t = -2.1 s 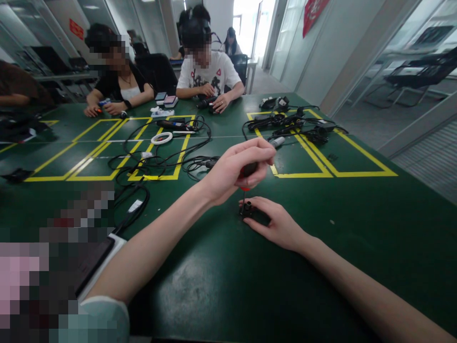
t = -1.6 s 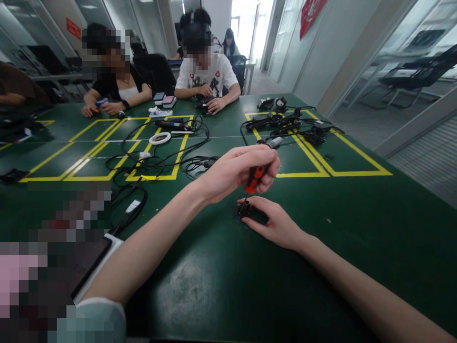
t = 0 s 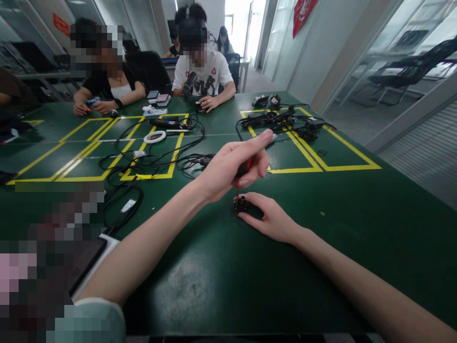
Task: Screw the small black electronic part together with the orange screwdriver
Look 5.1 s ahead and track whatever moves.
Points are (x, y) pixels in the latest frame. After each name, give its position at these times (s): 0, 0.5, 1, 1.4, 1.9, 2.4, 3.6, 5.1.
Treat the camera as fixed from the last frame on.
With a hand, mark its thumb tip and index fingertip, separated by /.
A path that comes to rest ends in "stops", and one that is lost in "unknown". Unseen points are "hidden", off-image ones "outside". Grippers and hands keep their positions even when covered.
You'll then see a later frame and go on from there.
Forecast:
orange and black screwdriver: (244, 170) (247, 171) (248, 167) (251, 175) (251, 186) hidden (248, 163) (242, 173)
left hand: (282, 122)/(262, 175) (270, 138)/(258, 174) (306, 168)/(259, 161) (296, 138)/(271, 184) (281, 152)/(309, 154) (265, 152)/(293, 153) (268, 152)/(280, 143) (256, 157)/(271, 168)

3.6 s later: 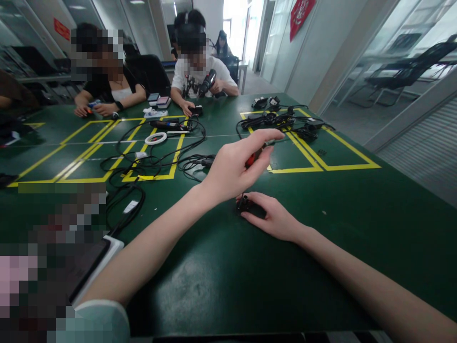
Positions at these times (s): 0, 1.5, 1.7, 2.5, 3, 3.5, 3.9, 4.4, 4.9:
orange and black screwdriver: (251, 162) (246, 172) (249, 175) (245, 172) (247, 169) (242, 168) (247, 171) (244, 173) (247, 176)
left hand: (271, 151)/(282, 143) (259, 156)/(274, 166) (268, 161)/(273, 170) (279, 152)/(278, 170) (265, 143)/(259, 167) (259, 147)/(251, 155) (263, 149)/(257, 169) (267, 159)/(251, 160) (278, 160)/(240, 162)

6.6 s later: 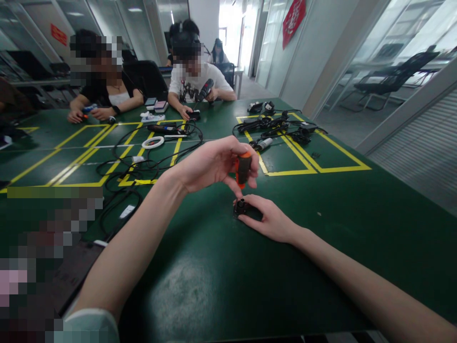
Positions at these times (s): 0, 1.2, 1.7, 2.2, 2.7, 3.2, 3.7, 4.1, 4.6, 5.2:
left hand: (252, 151)/(256, 172) (263, 161)/(241, 163) (261, 158)/(251, 155) (261, 160)/(249, 163) (267, 161)/(242, 161) (266, 143)/(264, 162) (258, 152)/(260, 163) (260, 156)/(247, 158) (264, 156)/(238, 161) (267, 143)/(244, 159)

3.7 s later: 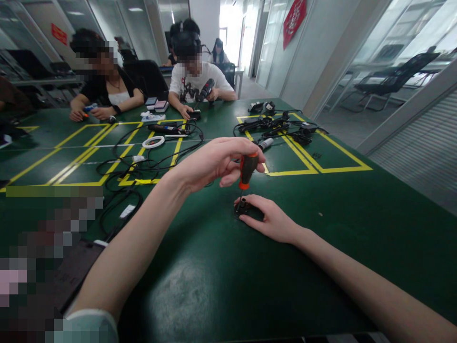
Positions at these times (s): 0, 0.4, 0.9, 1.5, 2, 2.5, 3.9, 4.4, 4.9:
left hand: (260, 152)/(262, 162) (262, 156)/(249, 157) (266, 156)/(239, 161) (269, 143)/(246, 159) (269, 142)/(256, 163) (276, 147)/(262, 169) (270, 142)/(251, 159) (270, 139)/(258, 172) (276, 146)/(256, 174)

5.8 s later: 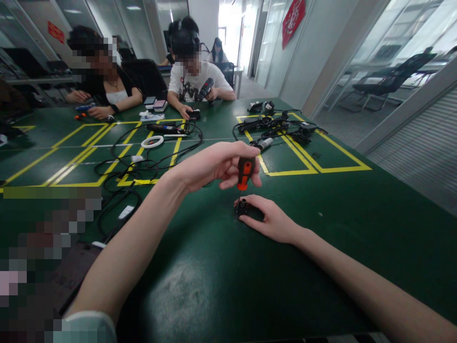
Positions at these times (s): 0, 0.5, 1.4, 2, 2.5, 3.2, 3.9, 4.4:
left hand: (265, 154)/(259, 174) (266, 145)/(262, 176) (277, 155)/(260, 178) (263, 150)/(257, 178) (272, 158)/(254, 171) (255, 154)/(231, 163) (270, 126)/(262, 171) (279, 165)/(256, 171)

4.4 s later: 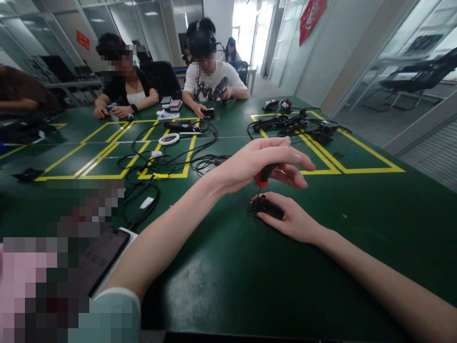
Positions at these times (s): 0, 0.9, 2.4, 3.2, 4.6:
orange and black screwdriver: (264, 175) (266, 174) (266, 166) stops
left hand: (306, 158)/(281, 164) (302, 157)/(282, 156) (300, 140)/(284, 161) (302, 126)/(293, 170) (291, 136)/(287, 168)

